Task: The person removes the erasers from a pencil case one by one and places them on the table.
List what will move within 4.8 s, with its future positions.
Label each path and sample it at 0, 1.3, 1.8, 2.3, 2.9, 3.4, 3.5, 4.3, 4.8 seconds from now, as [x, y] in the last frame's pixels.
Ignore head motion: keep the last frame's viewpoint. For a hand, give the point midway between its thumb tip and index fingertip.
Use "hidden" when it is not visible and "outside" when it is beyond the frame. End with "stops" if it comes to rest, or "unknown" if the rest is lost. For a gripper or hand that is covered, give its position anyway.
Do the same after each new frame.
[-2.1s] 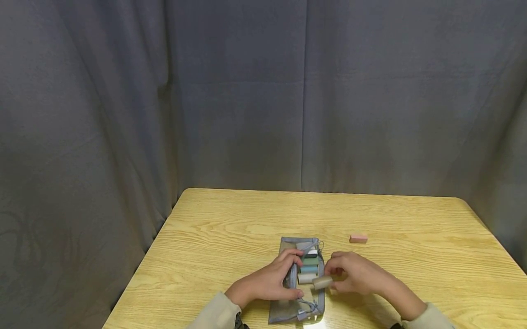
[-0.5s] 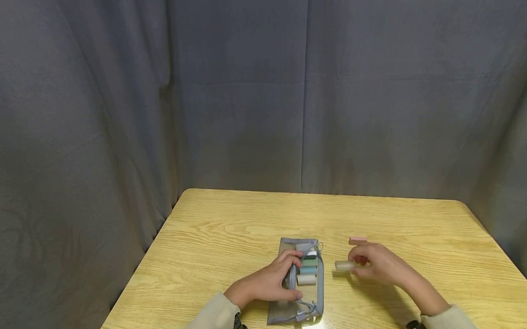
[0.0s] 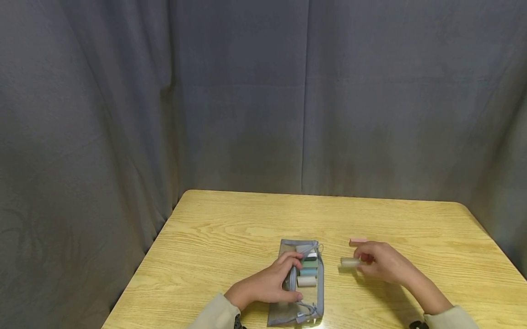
tan eraser: [351, 262] [360, 256] stops
right hand: [353, 258] [360, 252] [362, 252] [362, 250] [360, 249] [361, 248] [361, 247] [349, 243] [337, 250]

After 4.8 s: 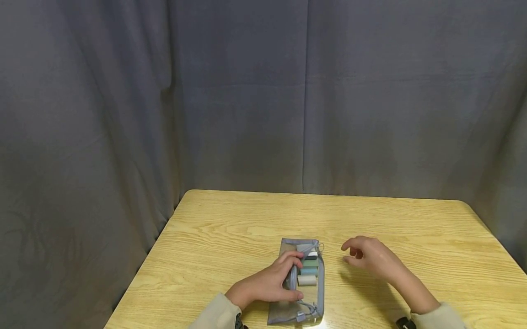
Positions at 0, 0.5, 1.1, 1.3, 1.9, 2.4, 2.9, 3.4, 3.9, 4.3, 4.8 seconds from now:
right hand: [339, 249] [330, 255] [321, 261] [319, 262] [314, 270] [313, 273] stops

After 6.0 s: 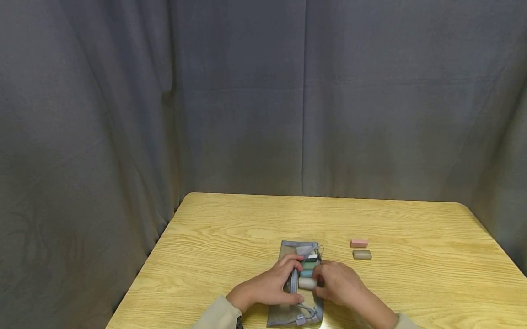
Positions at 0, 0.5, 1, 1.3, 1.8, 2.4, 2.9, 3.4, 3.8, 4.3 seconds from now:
white eraser: [308, 284] [314, 276] [319, 271] [324, 268] [332, 265] [343, 261] [351, 262] [357, 262] [360, 263] [362, 264]
right hand: [314, 280] [319, 272] [323, 267] [327, 265] [334, 262] [345, 260] [352, 258] [358, 260] [361, 260] [363, 261]

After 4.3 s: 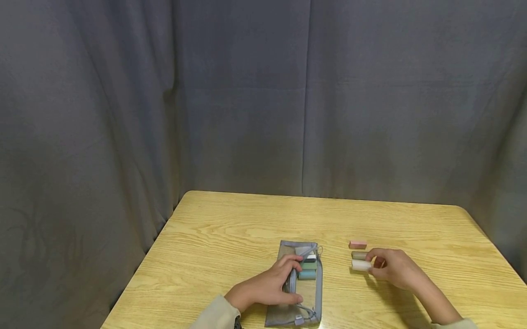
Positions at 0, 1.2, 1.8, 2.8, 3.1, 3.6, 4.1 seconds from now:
right hand: [362, 262] [364, 260] [364, 260] [348, 250] [346, 251] [336, 254] [325, 259]

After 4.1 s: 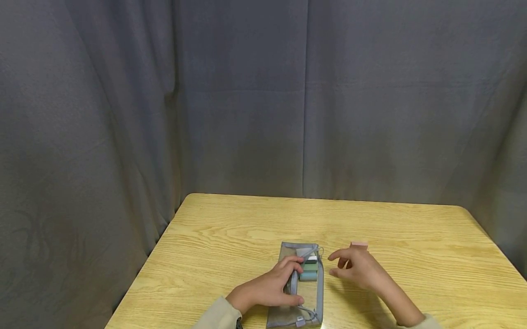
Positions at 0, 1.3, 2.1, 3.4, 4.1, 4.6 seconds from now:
right hand: [326, 260] [314, 270] stops

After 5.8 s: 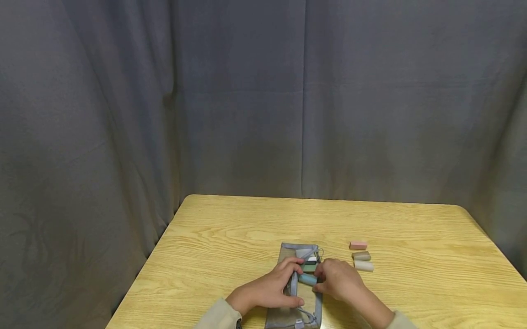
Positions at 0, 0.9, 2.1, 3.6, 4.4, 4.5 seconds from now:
light blue eraser: [308, 280] [319, 276] [336, 272] [358, 279] [363, 279] [363, 279]
right hand: [313, 278] [323, 271] [338, 269] [359, 272] [363, 273] [364, 273]

